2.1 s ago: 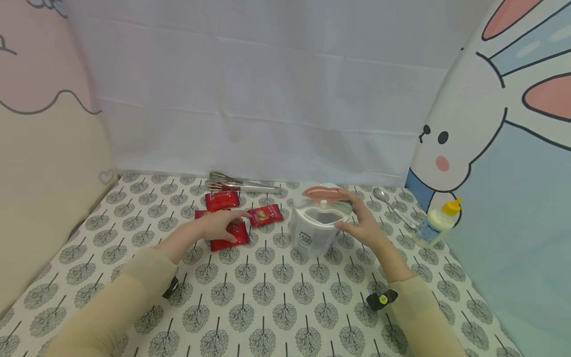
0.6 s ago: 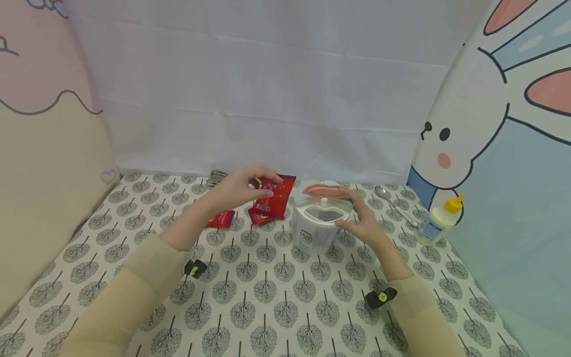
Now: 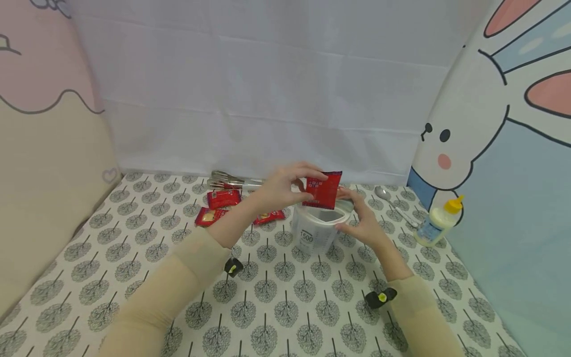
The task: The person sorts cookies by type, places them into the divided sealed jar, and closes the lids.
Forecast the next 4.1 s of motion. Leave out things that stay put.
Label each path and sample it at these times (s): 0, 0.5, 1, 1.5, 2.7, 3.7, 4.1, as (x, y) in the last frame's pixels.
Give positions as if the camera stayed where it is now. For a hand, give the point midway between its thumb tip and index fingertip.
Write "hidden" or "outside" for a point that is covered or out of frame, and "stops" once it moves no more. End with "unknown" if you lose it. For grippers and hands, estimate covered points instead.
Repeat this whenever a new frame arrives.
red cookie packet: (322, 189) (327, 205) (328, 214) (315, 235) stops
red cookie packet: (212, 217) (212, 217) (212, 217) hidden (223, 221) (232, 212) (261, 193)
left hand: (319, 189) (322, 218) (317, 226) (261, 207) (226, 221) (242, 211) (266, 194)

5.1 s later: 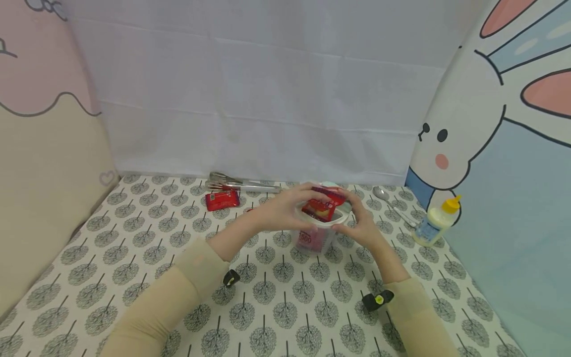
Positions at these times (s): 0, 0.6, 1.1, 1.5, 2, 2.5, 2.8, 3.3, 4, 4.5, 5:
red cookie packet: (323, 204) (327, 209) (327, 212) (325, 215) (314, 235) (314, 235) (314, 235) (314, 235) (314, 235) hidden hidden
red cookie packet: (265, 214) (265, 214) (265, 214) (265, 214) (265, 214) (265, 214) (266, 214) (266, 218) (278, 193) (320, 194) (322, 202)
left hand: (321, 215) (323, 222) (319, 226) (313, 229) (297, 215) (274, 203) (274, 207) (273, 217) (287, 189) (322, 186) (321, 196)

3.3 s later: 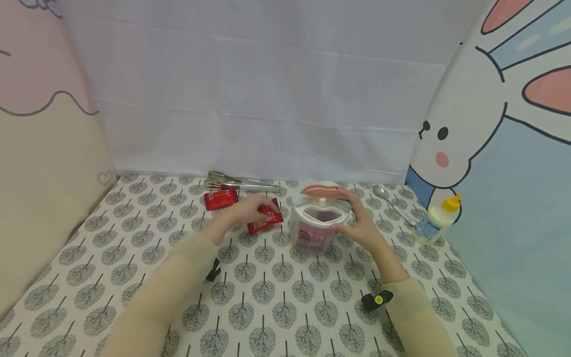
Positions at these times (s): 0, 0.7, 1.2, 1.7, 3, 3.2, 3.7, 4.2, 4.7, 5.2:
red cookie packet: (266, 217) (279, 192) (321, 192) (323, 200) (321, 217) stops
red cookie packet: (221, 199) (221, 199) (221, 199) (221, 199) (221, 199) (221, 199) (224, 199) (228, 204) (228, 217) (247, 209)
left hand: (273, 216) (287, 188) (322, 184) (322, 195) (299, 218) (273, 202) (228, 191) (228, 198) (237, 212) (257, 203)

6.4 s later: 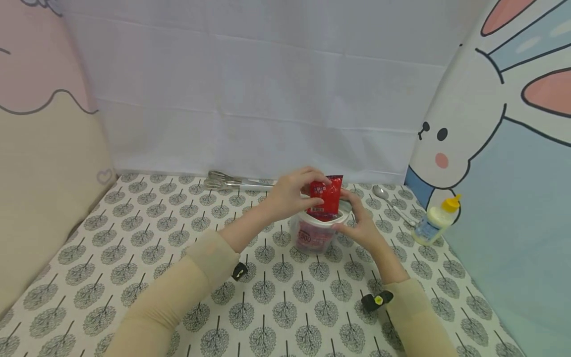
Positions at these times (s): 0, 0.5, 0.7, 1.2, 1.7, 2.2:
red cookie packet: (325, 196) (326, 206) (324, 212) (323, 222) stops
left hand: (325, 193) (323, 214) (320, 222) (318, 232) (311, 205) (308, 203)

